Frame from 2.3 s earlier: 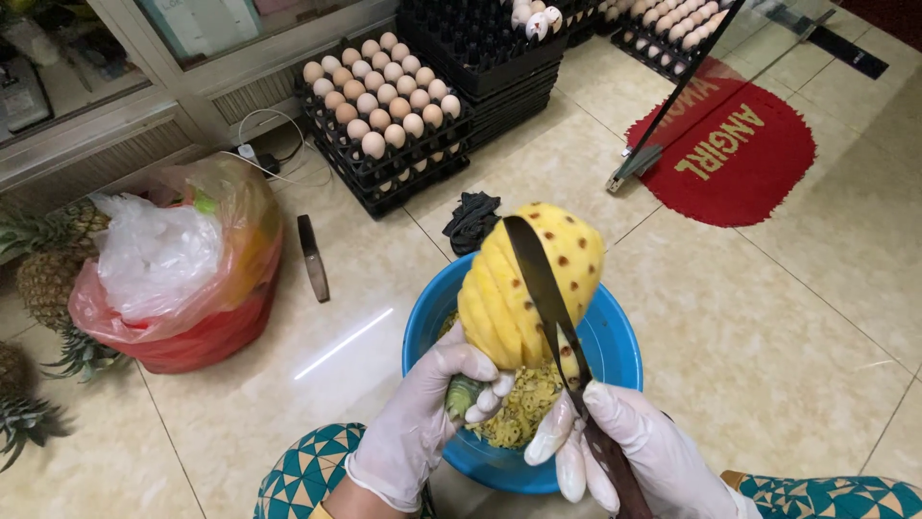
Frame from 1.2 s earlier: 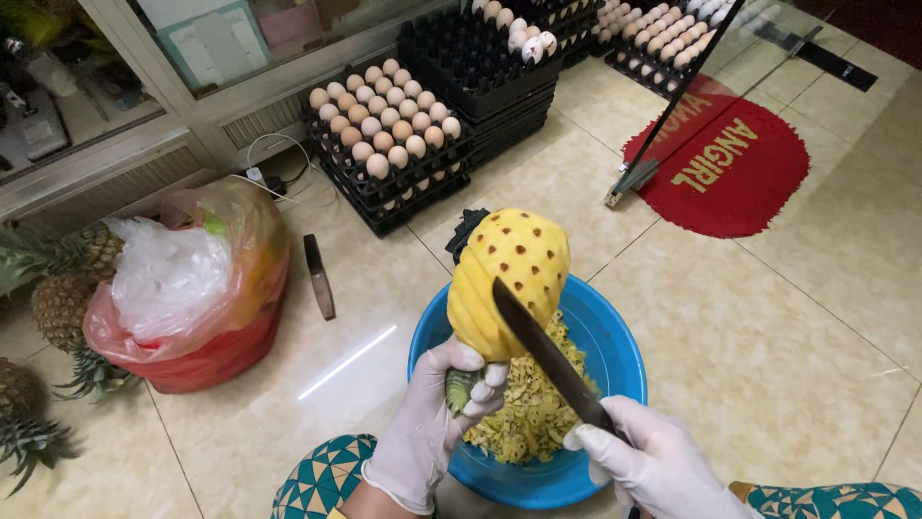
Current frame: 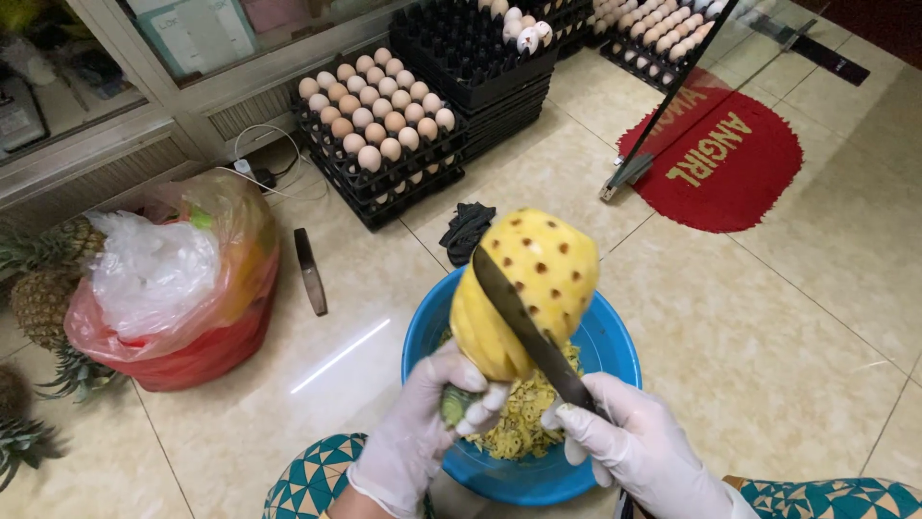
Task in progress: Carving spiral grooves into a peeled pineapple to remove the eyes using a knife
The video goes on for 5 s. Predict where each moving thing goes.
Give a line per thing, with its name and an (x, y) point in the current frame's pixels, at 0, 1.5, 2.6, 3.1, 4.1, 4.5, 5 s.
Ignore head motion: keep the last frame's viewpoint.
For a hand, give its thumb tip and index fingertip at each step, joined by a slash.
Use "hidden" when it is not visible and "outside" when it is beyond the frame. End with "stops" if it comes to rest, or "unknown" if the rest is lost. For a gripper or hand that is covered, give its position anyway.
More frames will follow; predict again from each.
large dark knife with wooden handle: (559, 375) (588, 363) (580, 352) (559, 369) (580, 369) (580, 360) (606, 350)
left hand: (479, 382)/(502, 373) (480, 370)/(500, 376) (491, 393)/(524, 355) (493, 376)/(487, 295) (488, 389)/(489, 298) (488, 394)/(489, 289) (493, 384)/(486, 285)
right hand: (562, 407)/(551, 420) (612, 393)/(561, 465) (598, 383)/(544, 452) (572, 404)/(551, 430) (588, 405)/(568, 424) (588, 398)/(565, 418) (626, 397)/(568, 446)

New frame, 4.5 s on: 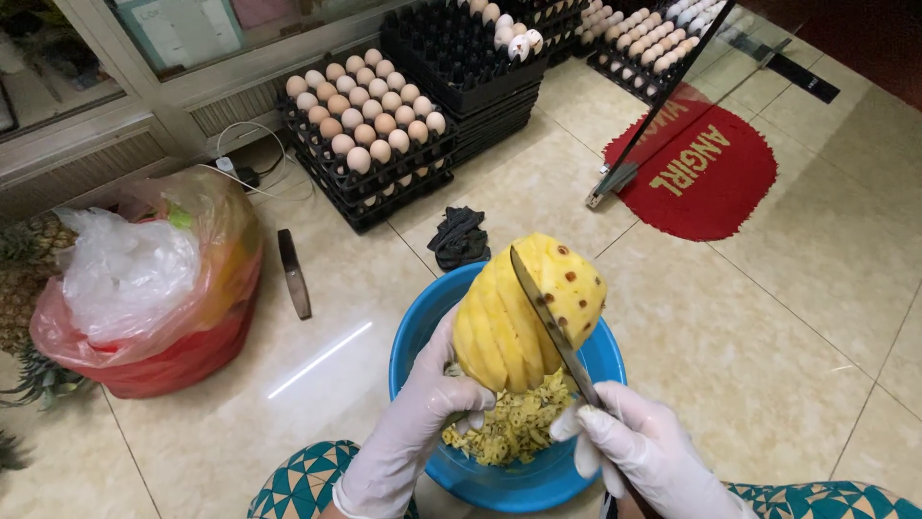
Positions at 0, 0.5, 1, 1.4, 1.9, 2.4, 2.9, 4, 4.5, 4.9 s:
peeled yellow pineapple: (526, 313) (517, 300) (521, 309) (524, 312) (525, 310) (534, 317) (548, 334) (480, 280) (521, 311) (559, 359)
large dark knife with wooden handle: (575, 368) (603, 359) (597, 365) (599, 367) (601, 369) (601, 368) (601, 351) (602, 461) (691, 415) (609, 344)
left hand: (486, 404)/(485, 296) (491, 393)/(481, 292) (483, 400)/(495, 315) (485, 399)/(496, 316) (486, 398)/(497, 315) (493, 404)/(501, 315) (498, 413)/(500, 298) (460, 366)/(473, 323) (494, 410)/(469, 289) (512, 460)/(522, 359)
right hand: (583, 406)/(559, 427) (624, 406)/(565, 456) (629, 403)/(576, 463) (627, 405)/(576, 439) (630, 414)/(589, 410) (625, 403)/(566, 469) (620, 367)/(557, 435) (615, 482)/(601, 449) (690, 421)/(670, 390) (624, 355)/(574, 355)

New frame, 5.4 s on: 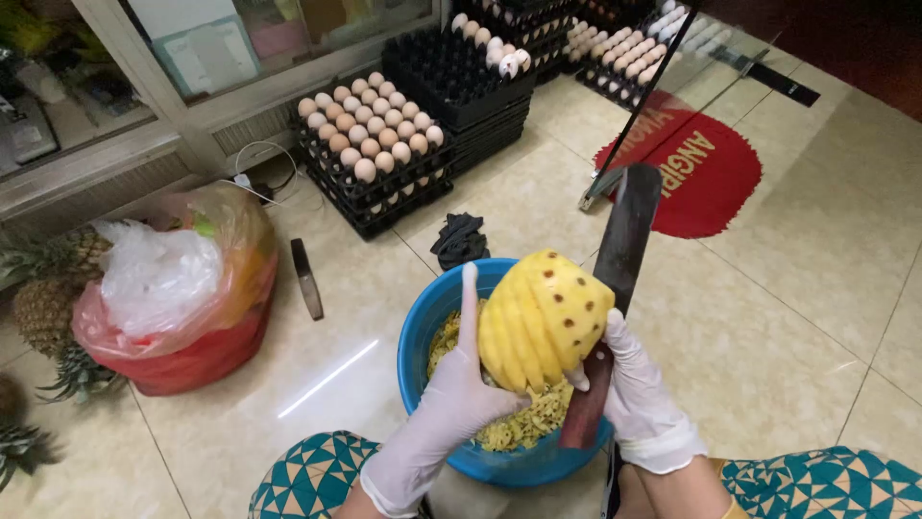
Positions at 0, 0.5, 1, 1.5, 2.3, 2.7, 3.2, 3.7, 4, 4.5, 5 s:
peeled yellow pineapple: (542, 321) (495, 285) (481, 278) (487, 280) (490, 279) (499, 288) (500, 289) (513, 294) (515, 296) (529, 311) (495, 281)
large dark knife with wooden handle: (611, 307) (580, 361) (564, 372) (562, 368) (552, 357) (575, 354) (572, 351) (569, 344) (566, 341) (574, 336) (556, 366)
left hand: (524, 393)/(464, 264) (492, 379)/(445, 266) (480, 372)/(429, 263) (484, 374)/(430, 258) (480, 367)/(428, 256) (485, 379)/(457, 272) (478, 381)/(454, 268) (484, 388)/(463, 268) (489, 389)/(465, 268) (497, 387)/(475, 268) (482, 359)/(428, 254)
right hand: (616, 312)/(571, 312) (586, 402)/(578, 393) (572, 409)/(575, 405) (570, 402)/(570, 399) (567, 402)/(538, 408) (594, 373)/(537, 423) (588, 369)/(536, 418) (586, 372)/(540, 410) (580, 372)/(542, 404) (587, 360)/(538, 406) (569, 403)/(549, 411)

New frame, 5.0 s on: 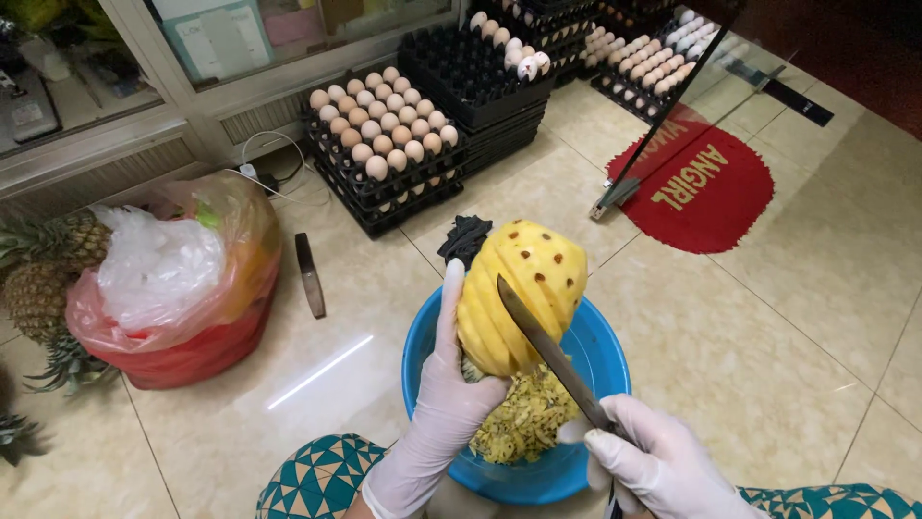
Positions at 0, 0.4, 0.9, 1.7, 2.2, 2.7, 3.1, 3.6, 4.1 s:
peeled yellow pineapple: (520, 297) (506, 291) (519, 300) (542, 311) (520, 301) (522, 299) (531, 305) (545, 318) (523, 298)
large dark knife with wooden handle: (576, 388) (581, 376) (578, 366) (583, 351) (603, 359) (597, 361) (600, 356) (600, 344) (560, 384)
left hand: (504, 379)/(451, 265) (495, 360)/(426, 268) (499, 363)/(438, 278) (512, 366)/(464, 287) (514, 368)/(455, 272) (513, 369)/(453, 270) (507, 376)/(461, 273) (506, 378)/(470, 282) (469, 370)/(457, 291)
right hand: (592, 428)/(567, 434) (588, 417)/(570, 414) (585, 403)/(562, 403) (577, 373)/(563, 391) (622, 371)/(560, 433) (615, 378)/(559, 434) (616, 370)/(557, 429) (616, 360)/(558, 420) (562, 417)/(558, 430)

